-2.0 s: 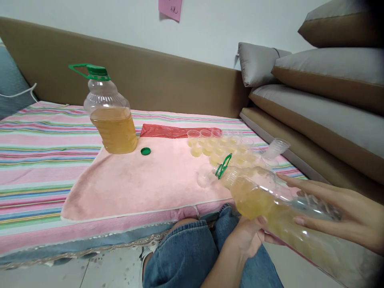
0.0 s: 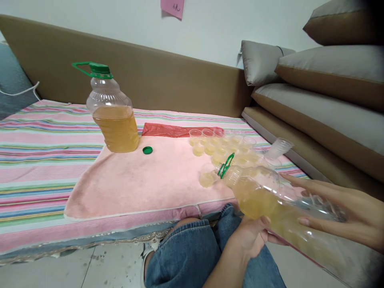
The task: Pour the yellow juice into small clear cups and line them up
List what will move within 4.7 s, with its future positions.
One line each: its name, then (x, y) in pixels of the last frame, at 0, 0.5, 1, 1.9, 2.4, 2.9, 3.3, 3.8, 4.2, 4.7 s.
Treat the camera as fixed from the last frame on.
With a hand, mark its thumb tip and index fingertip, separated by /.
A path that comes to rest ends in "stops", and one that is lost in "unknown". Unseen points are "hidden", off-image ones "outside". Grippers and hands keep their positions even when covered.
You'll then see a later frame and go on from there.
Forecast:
large open juice bottle with green handle: (292, 211) (290, 209) (285, 207) (274, 222) (162, 174) (120, 156) (123, 155) (121, 151) stops
small clear plastic cup: (207, 177) (207, 177) (207, 177) (207, 177) (207, 177) (207, 177) (207, 177) (207, 177) (205, 175) (205, 156)
left hand: (269, 221)/(277, 203) (268, 221)/(276, 203) (266, 219)/(274, 206) (291, 240)/(257, 187) (163, 193)/(151, 154) (113, 163)/(110, 143) (110, 163)/(86, 138) (209, 192)/(196, 175) (212, 180)/(201, 167) (209, 162)/(203, 154)

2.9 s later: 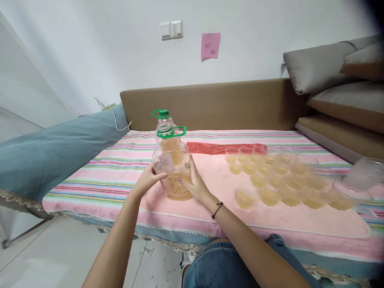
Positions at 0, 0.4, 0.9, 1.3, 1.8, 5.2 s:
small clear plastic cup: (245, 197) (245, 197) (245, 197) (243, 191) (243, 172) (237, 172)
left hand: (171, 171)/(168, 157) (170, 171)/(157, 154) (248, 209)/(233, 189) (252, 198)/(238, 182) (249, 178)/(241, 169) (219, 195)/(216, 187)
right hand: (178, 177)/(191, 153) (205, 208)/(201, 190) (263, 208)/(258, 210) (265, 209)/(257, 196) (265, 210)/(256, 197) outside

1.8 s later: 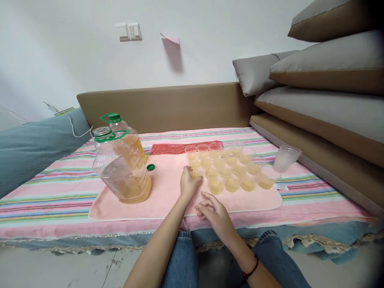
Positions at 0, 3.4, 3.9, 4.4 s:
left hand: (200, 177)/(193, 169) (165, 196)/(166, 190) unknown
right hand: (198, 204)/(199, 194) (296, 156)/(303, 143) (280, 151)/(287, 135) (284, 149)/(289, 129)

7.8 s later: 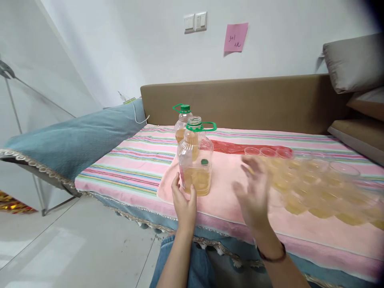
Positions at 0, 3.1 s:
large open juice bottle with green handle: (196, 162) outside
left hand: (192, 185)/(179, 175) outside
right hand: (226, 180)/(242, 156) outside

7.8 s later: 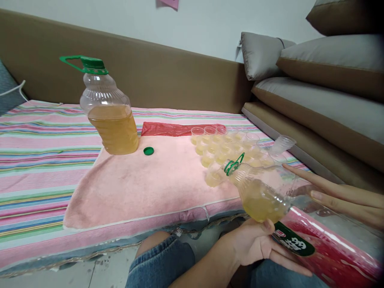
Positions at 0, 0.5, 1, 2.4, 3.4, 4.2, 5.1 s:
large open juice bottle with green handle: (303, 218) (302, 218) (297, 213) (136, 161) (104, 154) stops
left hand: (274, 223)/(307, 238) (271, 221)/(308, 234) (263, 213)/(281, 212) (79, 206)/(95, 184) (184, 202)/(174, 180) (209, 179)/(211, 176) (208, 179)/(202, 179)

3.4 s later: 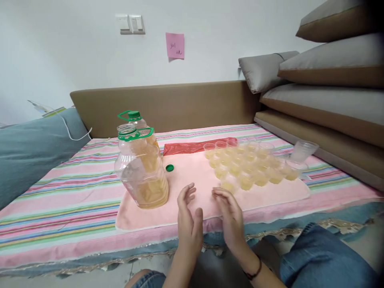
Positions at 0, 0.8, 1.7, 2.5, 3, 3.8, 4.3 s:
small clear plastic cup: hidden hidden (308, 144) (304, 144) (282, 123) (205, 187) (202, 191)
left hand: (199, 204)/(191, 188) (223, 188)/(225, 186) (219, 187)/(216, 188) (210, 182)/(206, 184) (199, 181)/(197, 182) (189, 187)/(192, 186) (172, 195)/(169, 188)
right hand: (217, 196)/(214, 192) (241, 197)/(239, 191) (320, 145)/(323, 143) (303, 139)/(311, 125) (284, 126)/(280, 94) (207, 197)/(194, 169) (191, 177)/(185, 149)

